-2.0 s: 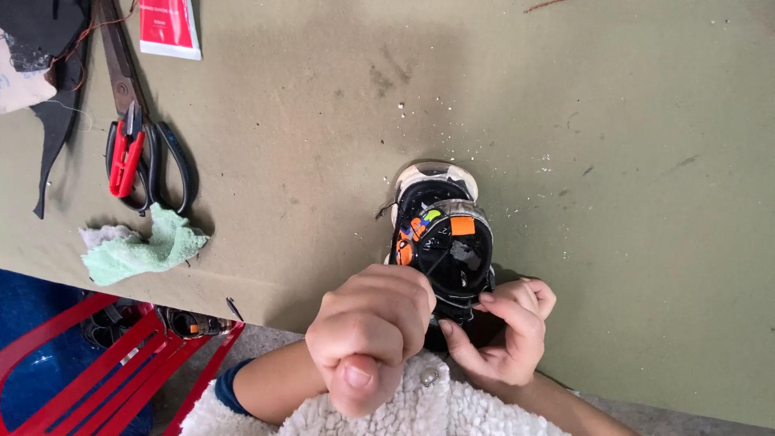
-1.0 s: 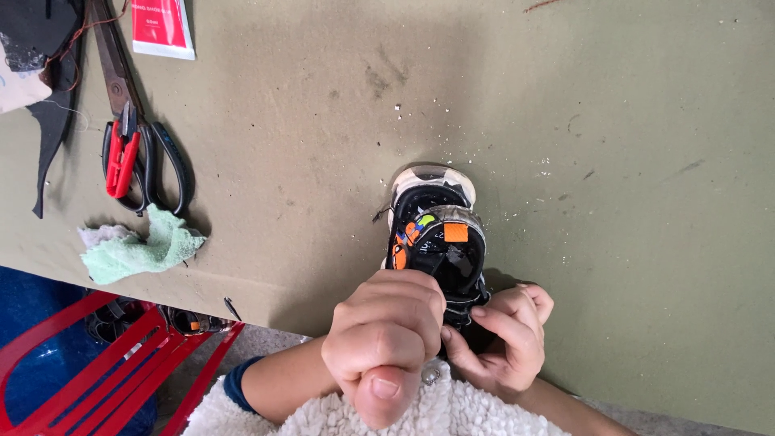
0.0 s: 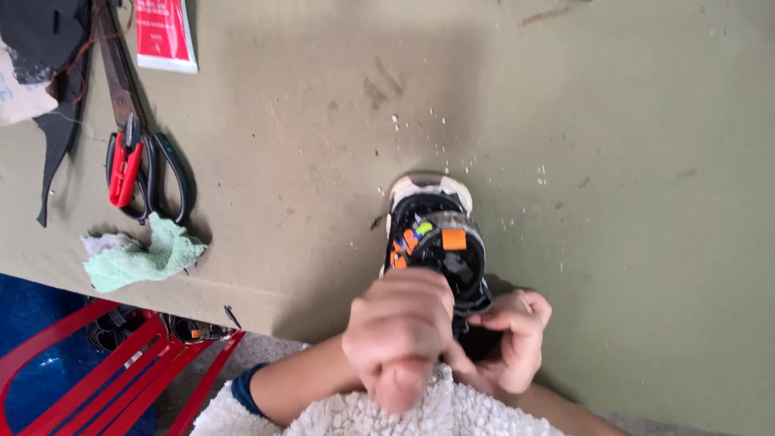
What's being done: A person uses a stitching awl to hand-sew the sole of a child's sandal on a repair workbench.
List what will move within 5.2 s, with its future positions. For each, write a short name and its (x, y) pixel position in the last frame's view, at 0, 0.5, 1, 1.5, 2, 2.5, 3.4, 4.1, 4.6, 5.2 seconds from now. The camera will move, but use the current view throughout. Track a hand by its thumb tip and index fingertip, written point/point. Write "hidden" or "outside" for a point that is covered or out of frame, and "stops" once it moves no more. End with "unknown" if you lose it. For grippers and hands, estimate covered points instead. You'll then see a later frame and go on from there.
child's black sandal with camouflage sole: (434, 259) (435, 345) (425, 336) (408, 354) (404, 353) (405, 343) (417, 324) (411, 315) (428, 287) (432, 277)
wooden-handled stitching awl: hidden (329, 325) (344, 297) (334, 302) (325, 306) (333, 311) (342, 293) (337, 288) (355, 281) (359, 270)
left hand: (411, 370)/(438, 359) (240, 286)/(265, 337) (346, 311)/(337, 287) (334, 320)/(337, 308) (332, 317)/(334, 302) (327, 302)/(326, 284) (320, 298)/(317, 282) (309, 283)/(317, 257) (316, 278)/(326, 261) (320, 272)/(331, 259)
right hand: (444, 341)/(488, 325) (497, 407)/(511, 284) (439, 412)/(494, 273) outside/(455, 313) outside/(453, 303) (409, 424)/(453, 285) (428, 379)/(468, 251) (426, 381)/(454, 264) (500, 298)/(488, 288) (505, 262)/(493, 260)

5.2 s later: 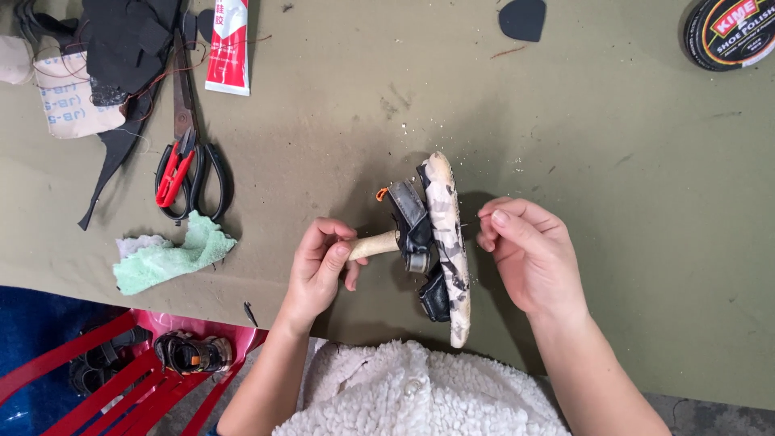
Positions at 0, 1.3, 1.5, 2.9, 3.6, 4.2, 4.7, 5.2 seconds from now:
left hand: (341, 244)/(350, 236) (346, 244)/(355, 238) (346, 244)/(355, 238) (345, 245)/(355, 241) (355, 249)/(361, 247) stops
right hand: (495, 217)/(485, 218) (489, 217)/(488, 212) (482, 221)/(483, 212) (466, 242)/(462, 230) (471, 260)/(465, 244) (472, 261)/(470, 252) (467, 250)/(471, 250) (470, 247)/(477, 233)

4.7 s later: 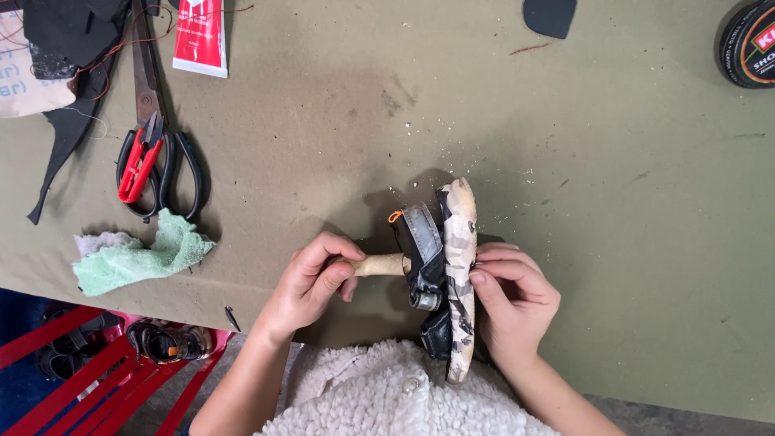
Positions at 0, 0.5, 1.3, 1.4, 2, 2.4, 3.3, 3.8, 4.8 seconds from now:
child's black sandal with camouflage sole: (446, 279) (446, 277) (445, 277) (445, 278) (428, 290) (436, 307) (458, 346) (458, 351) (447, 339)
left hand: (346, 263)/(358, 261) (349, 263)/(358, 262) (345, 267)/(359, 261) (348, 268)/(361, 261) (389, 304)/(396, 285) (398, 321)/(398, 321) (400, 344)/(393, 355) (395, 347)/(391, 357) (392, 343)/(408, 347)
right hand: (473, 271)/(477, 272) (476, 266)/(484, 252) (470, 259)/(475, 253) (473, 256)/(476, 252) (452, 269)/(453, 263) (468, 293)/(462, 293) (488, 334)/(507, 319) (494, 341)/(510, 323) (463, 377)/(474, 308)

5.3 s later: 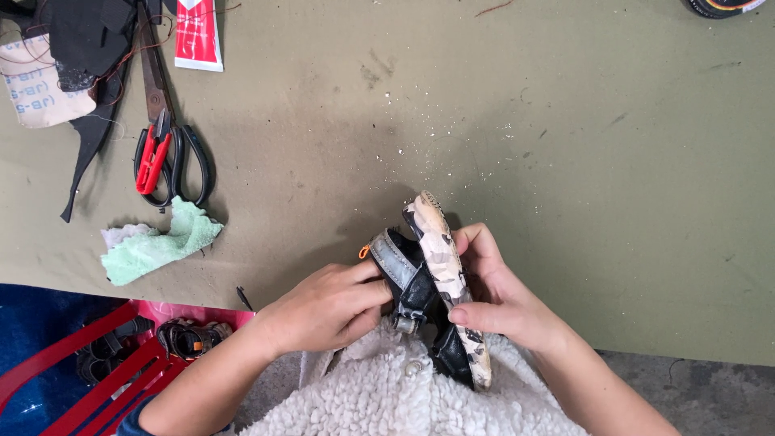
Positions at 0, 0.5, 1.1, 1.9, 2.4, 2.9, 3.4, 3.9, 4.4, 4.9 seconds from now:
child's black sandal with camouflage sole: (434, 291) (440, 285) (599, 282) (428, 243) (449, 216) (458, 200) (461, 196) (456, 200) stops
wooden-handled stitching awl: hidden hidden hidden hidden (366, 261) (406, 201) (412, 227) (401, 230) (391, 225) (410, 259)
left hand: (377, 301)/(396, 302) (380, 299)/(393, 304) (478, 286)/(535, 291) (359, 279)/(417, 241) (364, 293)/(368, 268) (430, 219)/(423, 191) (428, 237)/(420, 225) (410, 239)/(402, 230) (381, 234)/(379, 229) (425, 275)/(414, 263)
right hand: (452, 317)/(460, 257) (461, 310)/(468, 251) (631, 357)/(642, 276) (437, 247)/(458, 200) (454, 236)/(458, 209) (491, 198)/(531, 133) (494, 194)/(489, 176) (490, 194)/(493, 173) (491, 194)/(495, 171) (479, 200)/(492, 202)

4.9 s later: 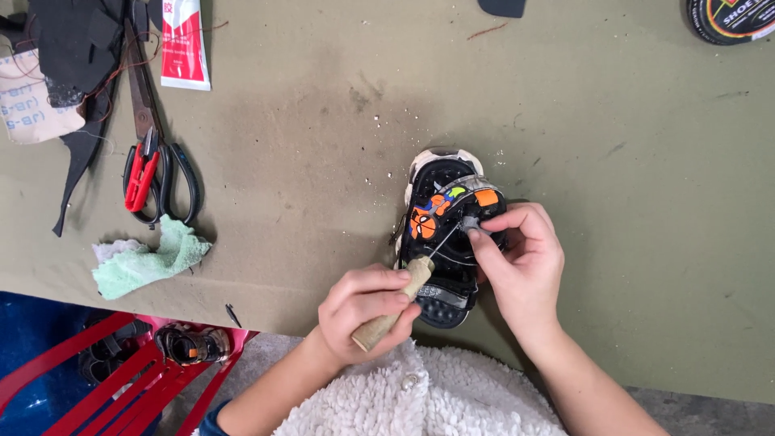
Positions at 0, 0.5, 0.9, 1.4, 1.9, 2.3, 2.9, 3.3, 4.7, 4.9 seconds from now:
child's black sandal with camouflage sole: (447, 236) (447, 239) (443, 241) (444, 244) (442, 243) (442, 241) (445, 240) (443, 240) (410, 285) (408, 290)
wooden-handled stitching awl: (400, 296) (398, 296) (394, 301) (410, 309) (422, 312) (400, 300) (395, 282) (394, 294) (314, 243) (309, 240)
left hand: (415, 311)/(402, 301) (407, 308)/(397, 308) (415, 314)/(391, 298) (433, 316)/(410, 302) (447, 328)/(422, 315) (421, 322)/(399, 297) (419, 299)/(395, 276) (408, 312)/(388, 290) (279, 249)/(295, 244) (274, 244)/(291, 242)
right hand: (474, 232)/(487, 235) (472, 228)/(491, 244) (469, 232)/(481, 241) (467, 232)/(470, 230) (467, 232)/(470, 228) (470, 231)/(470, 228) (470, 229)/(471, 224) (471, 230)/(473, 222) (407, 230)/(436, 253) (386, 227)/(404, 249)

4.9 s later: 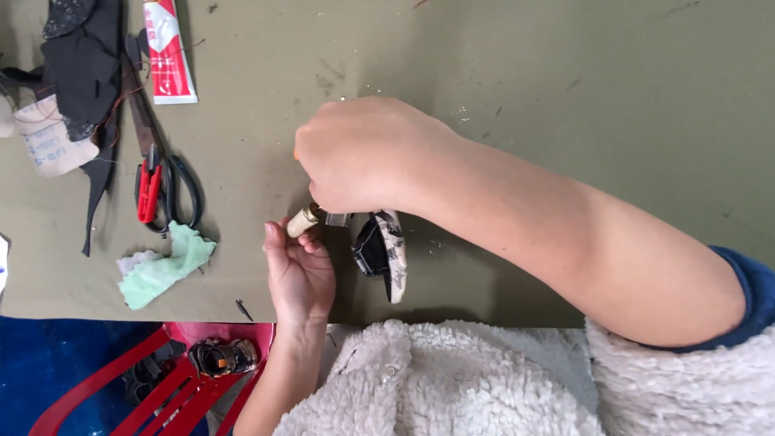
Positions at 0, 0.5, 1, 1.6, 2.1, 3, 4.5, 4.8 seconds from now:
child's black sandal with camouflage sole: (375, 233) (424, 193) stops
wooden-handled stitching awl: (300, 222) (378, 246) (369, 230) (371, 231) (368, 235) (356, 242) (351, 133) (351, 121)
left hand: (268, 228)/(284, 226) (396, 257)/(373, 245) (360, 238)/(354, 229) (356, 238)/(356, 232) (358, 242)/(358, 235) (374, 251)/(354, 234) (378, 136)/(358, 130) (378, 125)/(356, 119)
right hand: (347, 175)/(365, 193) (459, 174)/(441, 159) (445, 173)/(444, 166) (445, 176)/(445, 163) (446, 177)/(445, 167) (446, 180)/(438, 170) stops

